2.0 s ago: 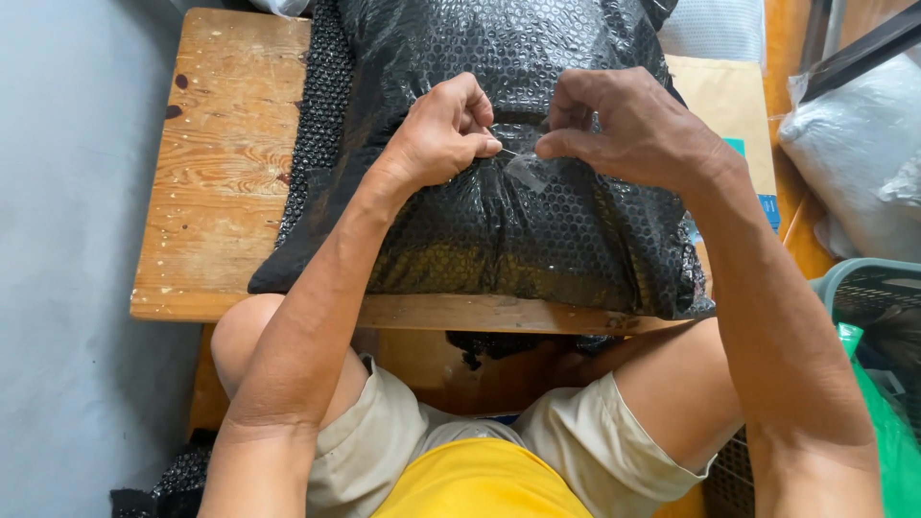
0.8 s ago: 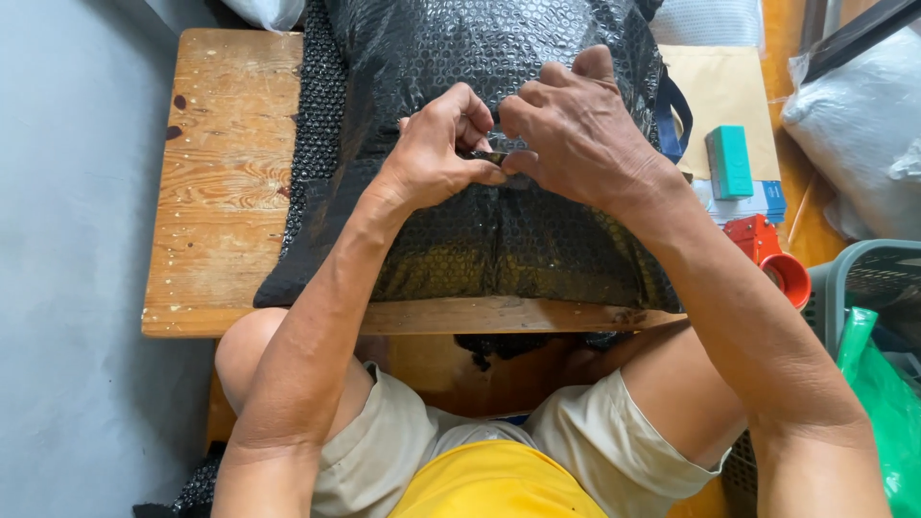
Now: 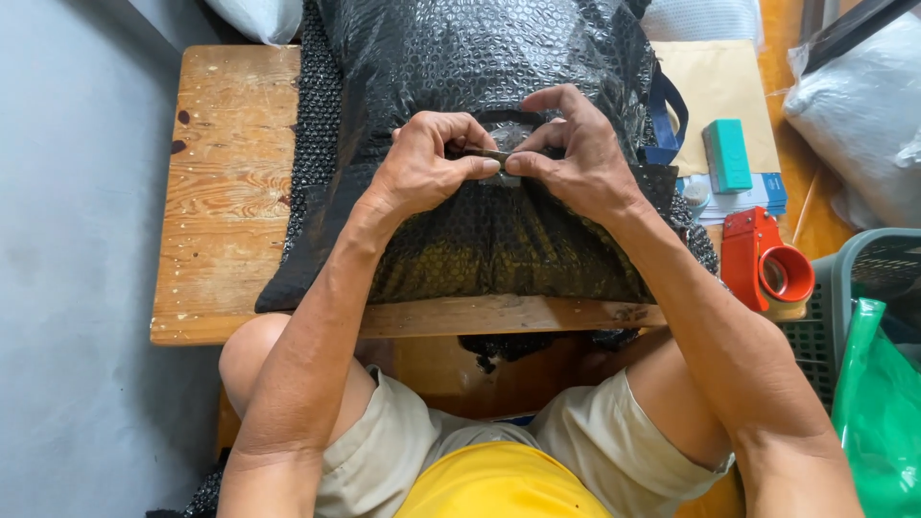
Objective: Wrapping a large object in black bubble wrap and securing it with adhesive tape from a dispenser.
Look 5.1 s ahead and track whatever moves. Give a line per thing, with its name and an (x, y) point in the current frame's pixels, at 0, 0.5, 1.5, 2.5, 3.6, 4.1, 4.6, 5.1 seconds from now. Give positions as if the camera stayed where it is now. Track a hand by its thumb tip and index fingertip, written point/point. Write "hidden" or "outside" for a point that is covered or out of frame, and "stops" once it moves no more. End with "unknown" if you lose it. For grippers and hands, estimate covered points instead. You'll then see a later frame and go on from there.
large black bubble-wrapped parcel: (486, 132) (487, 134) (491, 133) (485, 130) (472, 134) (496, 122) (464, 123) (450, 129)
short piece of clear tape: (504, 158) (501, 159) (493, 166) stops
left hand: (495, 169)/(494, 157) (498, 176)/(483, 144) (482, 142)/(448, 126) (472, 130)/(439, 118) (364, 105)/(347, 108) (280, 166)/(312, 193) (273, 160)/(273, 149) (248, 179)/(229, 146)
right hand: (509, 169)/(527, 99) (500, 180)/(530, 124) (479, 205)/(493, 154) (479, 163)/(546, 74) (470, 231)/(502, 151) (479, 231)/(509, 150) (482, 231)/(511, 149) (487, 226)/(515, 149)

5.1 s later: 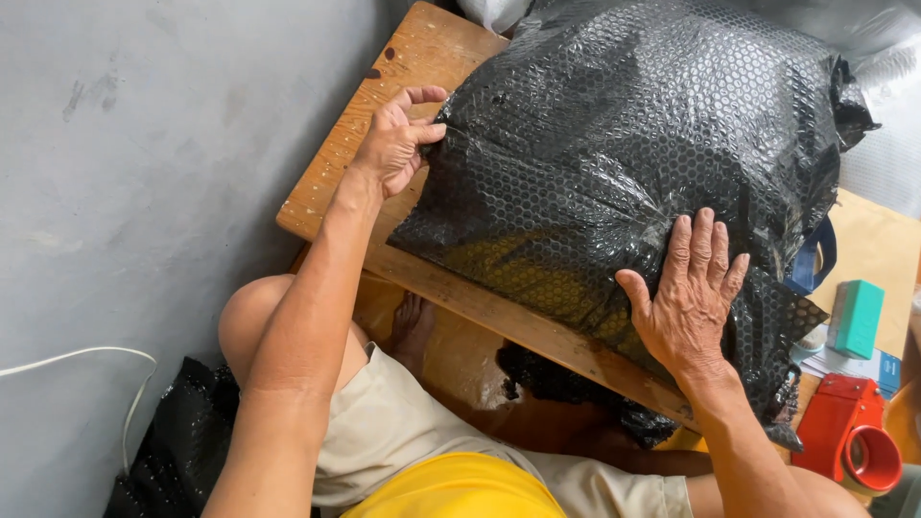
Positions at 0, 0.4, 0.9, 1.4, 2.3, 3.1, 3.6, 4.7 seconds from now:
large black bubble-wrapped parcel: (648, 176) (651, 183) (640, 184) (654, 180) (661, 184) (648, 192) (646, 190) (650, 202)
left hand: (443, 130)/(442, 96) (461, 152)/(461, 127) (441, 135)/(435, 124) (439, 139)/(434, 128) (436, 131)/(431, 123) (436, 126)/(427, 115) (443, 127)/(431, 117) (407, 211)/(418, 187)
right hand: (621, 275)/(684, 222) (621, 272)/(691, 221) (661, 274)/(732, 221) (791, 325)/(787, 289) (835, 308)/(836, 304) (843, 338)/(823, 327) (781, 337)/(804, 302) (761, 382)/(769, 400)

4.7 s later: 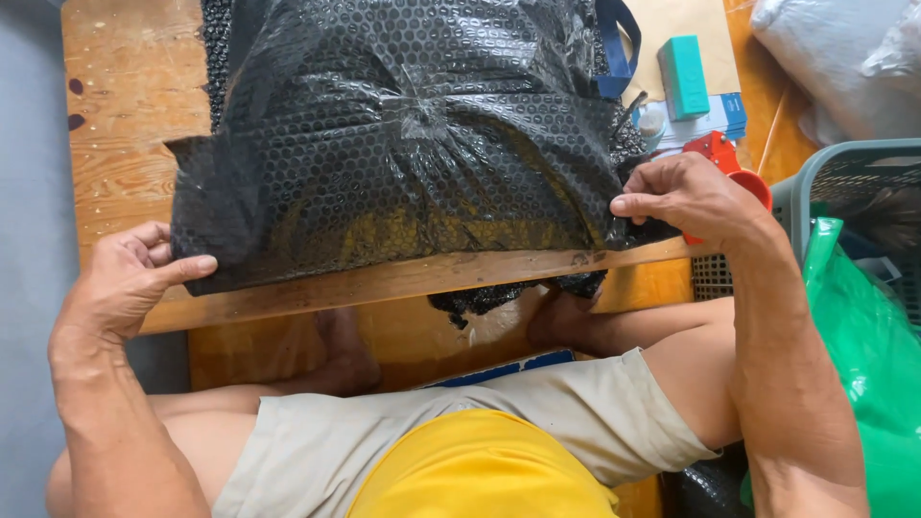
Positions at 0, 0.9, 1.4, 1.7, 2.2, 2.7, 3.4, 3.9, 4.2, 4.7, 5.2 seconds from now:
large black bubble-wrapped parcel: (420, 104) (407, 106) (404, 106) (417, 91) (408, 71) (430, 68) (424, 120) stops
red tape dispenser: (727, 173) (727, 173) (727, 173) (727, 173) (727, 173) (727, 173) (740, 184) (718, 281) (616, 339) (511, 377) (492, 391)
left hand: (201, 271)/(199, 238) (179, 255)/(152, 228) (417, 196)/(364, 123) (428, 194)/(364, 118) (424, 129)/(387, 54) (432, 99)/(401, 26) (544, 135)/(534, 66) (583, 129)/(565, 45) (607, 186)/(609, 137) (486, 321)/(467, 284) (445, 310)/(425, 283)
right hand: (621, 209)/(637, 219) (633, 197)/(640, 194) (420, 208)/(430, 133) (419, 196)/(445, 119) (435, 119)/(485, 44) (456, 100)/(471, 32) (710, 194)/(745, 211) (724, 297)/(717, 290) (631, 364)/(620, 347) (513, 401)/(513, 392) (477, 420)/(493, 414)

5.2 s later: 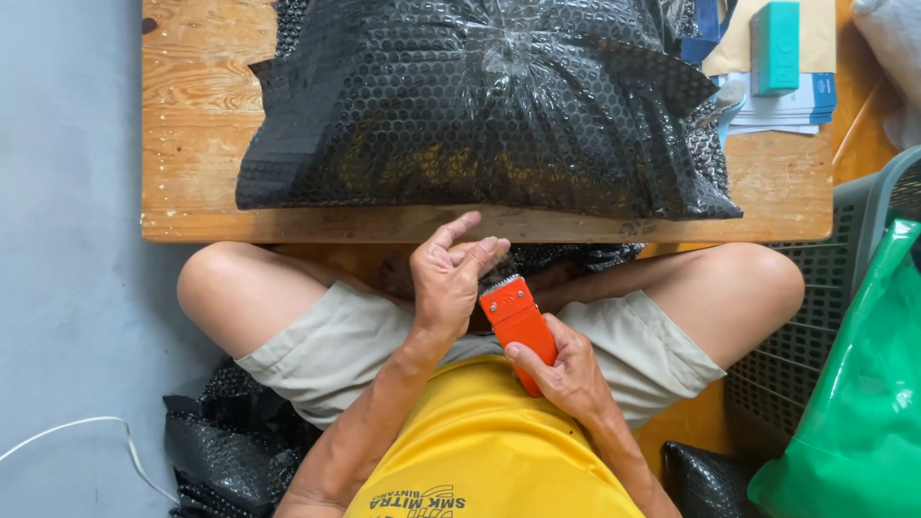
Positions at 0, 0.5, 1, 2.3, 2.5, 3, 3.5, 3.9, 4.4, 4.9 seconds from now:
large black bubble-wrapped parcel: (492, 60) (492, 60) (492, 60) (492, 60) (492, 60) (492, 60) (530, 1) outside outside outside
red tape dispenser: (520, 328) (515, 329) (516, 332) (816, 203) (810, 185) stops
short piece of clear tape: (497, 270) (489, 269) (493, 273) (536, 229) (521, 225) (464, 235) (541, 125) (431, 29) (448, 33) (450, 19)
left hand: (490, 239)/(473, 213) (481, 243)/(462, 208) (493, 268)/(473, 228) (434, 253)/(478, 184) (405, 241)/(465, 181) (409, 282)/(396, 191) (242, 72)/(225, 72) (250, 20)/(278, 75) (283, 27)/(325, 73) (287, 34)/(293, 36)
right hand: (502, 351)/(517, 349) (499, 348)/(513, 350) (500, 348)/(518, 353) (786, 200)/(841, 214) (694, 211)/(704, 192) (495, 234)/(500, 233) (576, 112)/(606, 102) (455, 17)/outside (473, 6)/outside outside

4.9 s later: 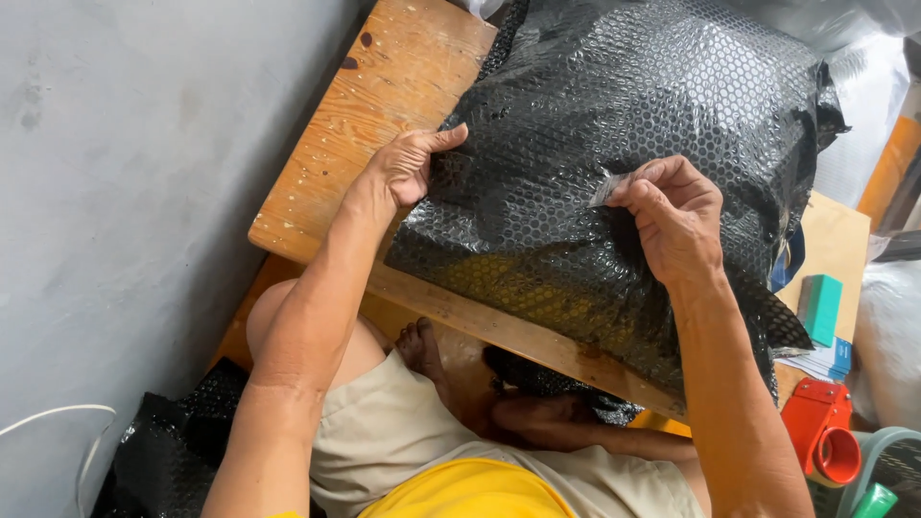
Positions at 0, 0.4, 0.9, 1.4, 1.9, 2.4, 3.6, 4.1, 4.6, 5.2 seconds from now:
short piece of clear tape: (609, 190) (606, 183) (630, 171) (632, 157) (471, 140) (458, 143) stops
left hand: (467, 132)/(464, 133) (451, 123)/(452, 99) (465, 154)/(453, 148) (450, 146)/(439, 126) (449, 144)/(448, 131) (442, 138)/(454, 129) (444, 136)/(422, 125) (444, 139)/(444, 126) (447, 144)/(434, 132) (456, 143)/(432, 125)
right hand: (639, 185)/(651, 182) (635, 183)/(646, 176) (661, 162)/(662, 167) (662, 149)/(670, 147) (475, 122)/(490, 112) (455, 137)/(469, 117) (429, 222)/(441, 139) (446, 220)/(474, 137) (445, 199)/(488, 125) (494, 223)/(542, 139)

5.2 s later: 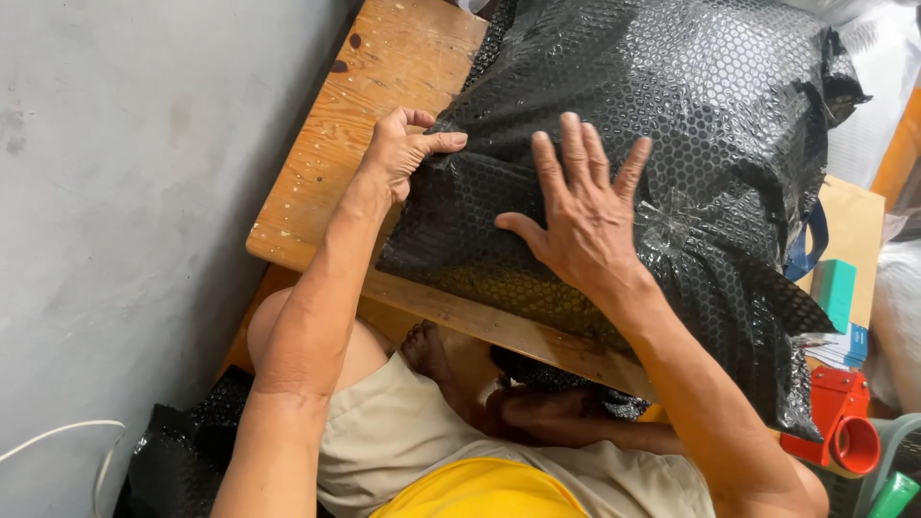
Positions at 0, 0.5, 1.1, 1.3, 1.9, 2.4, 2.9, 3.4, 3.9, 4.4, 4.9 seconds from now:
large black bubble-wrapped parcel: (636, 180) (627, 173) (618, 186) (621, 181) (644, 196) (664, 213) (684, 215) (685, 219) (699, 224) stops
left hand: (456, 141)/(432, 123) (430, 118)/(429, 118) (452, 154)/(448, 139) (446, 136)/(450, 136) (445, 138)/(429, 135) (777, 348)/(798, 305) (763, 348)/(785, 305) (762, 331)/(792, 301) (778, 316)/(775, 310) (794, 330)/(799, 319) (800, 375)/(800, 358)
right hand: (497, 219)/(542, 132) (588, 227)/(652, 153) (582, 225)/(647, 154) (585, 227)/(645, 158) (815, 277)/(834, 264) (770, 288)/(744, 298) (805, 302)/(807, 293) (810, 303)/(790, 298) (808, 328)/(804, 320) (814, 373)/(799, 343) (811, 429)/(824, 352)

